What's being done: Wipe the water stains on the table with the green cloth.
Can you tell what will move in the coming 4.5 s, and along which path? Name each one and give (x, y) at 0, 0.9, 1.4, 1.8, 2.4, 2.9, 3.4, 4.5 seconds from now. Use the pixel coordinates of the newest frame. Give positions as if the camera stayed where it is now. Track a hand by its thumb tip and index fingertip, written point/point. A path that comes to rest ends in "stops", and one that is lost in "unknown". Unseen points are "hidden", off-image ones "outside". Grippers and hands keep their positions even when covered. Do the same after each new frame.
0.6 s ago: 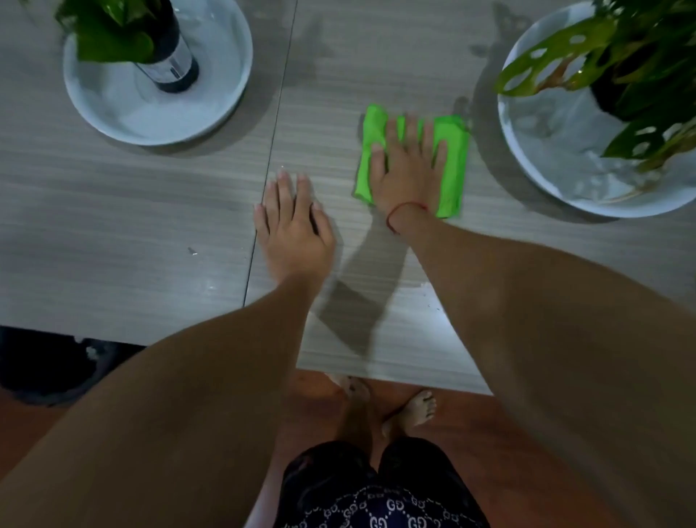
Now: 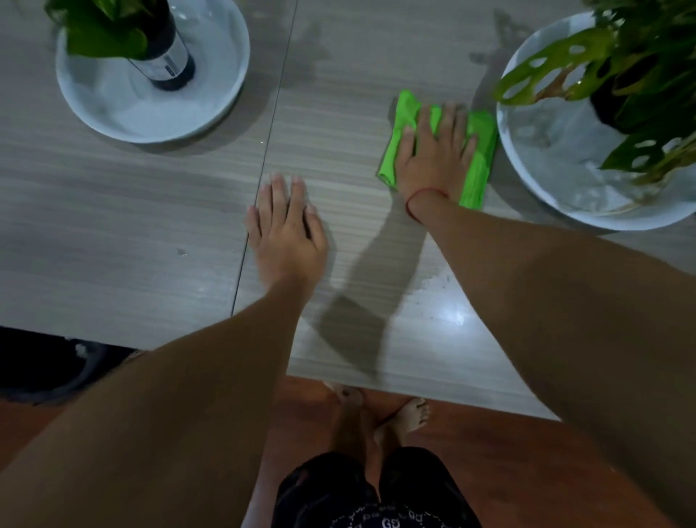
green cloth: (438, 150) (324, 209) (325, 202) (327, 265) (295, 244) (309, 236) (343, 253) (251, 255)
left hand: (304, 210)/(291, 179) (207, 225)/(188, 198) (183, 248)/(162, 220) (176, 250)/(160, 220) (182, 252)/(162, 221) (182, 251)/(161, 219) (150, 234)/(125, 206) (43, 258)/(22, 236)
right hand: (411, 133)/(428, 111) (288, 210)/(294, 180) (286, 196)/(297, 163) (289, 270)/(295, 238) (254, 235)/(271, 203) (272, 224)/(287, 192) (304, 241)/(317, 211) (211, 249)/(219, 219)

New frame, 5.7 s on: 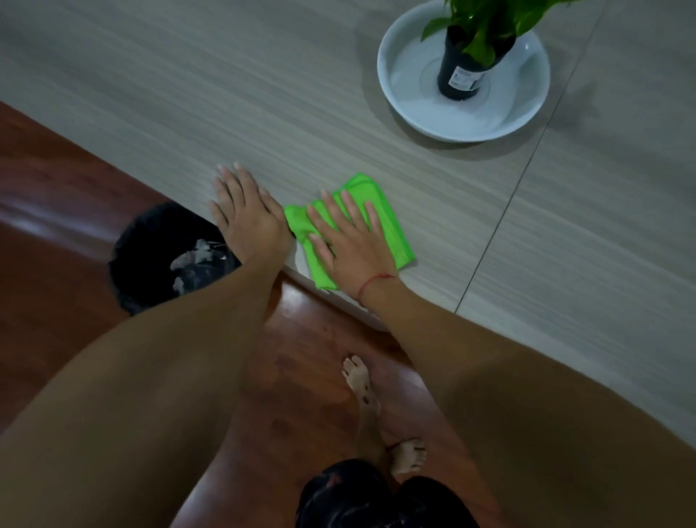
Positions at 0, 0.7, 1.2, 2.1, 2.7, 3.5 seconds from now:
green cloth: (349, 233) (357, 247) (566, 317) (647, 329) (596, 306) (438, 249)
left hand: (258, 193)/(232, 168) (256, 199)/(235, 170) (443, 239)/(433, 206) (498, 242)/(491, 206) (591, 263)/(560, 247) (426, 225)/(391, 179)
right hand: (317, 237)/(317, 216) (326, 255)/(326, 233) (542, 297)/(545, 268) (624, 301)/(637, 281) (645, 310)/(671, 299) (472, 264)/(474, 259)

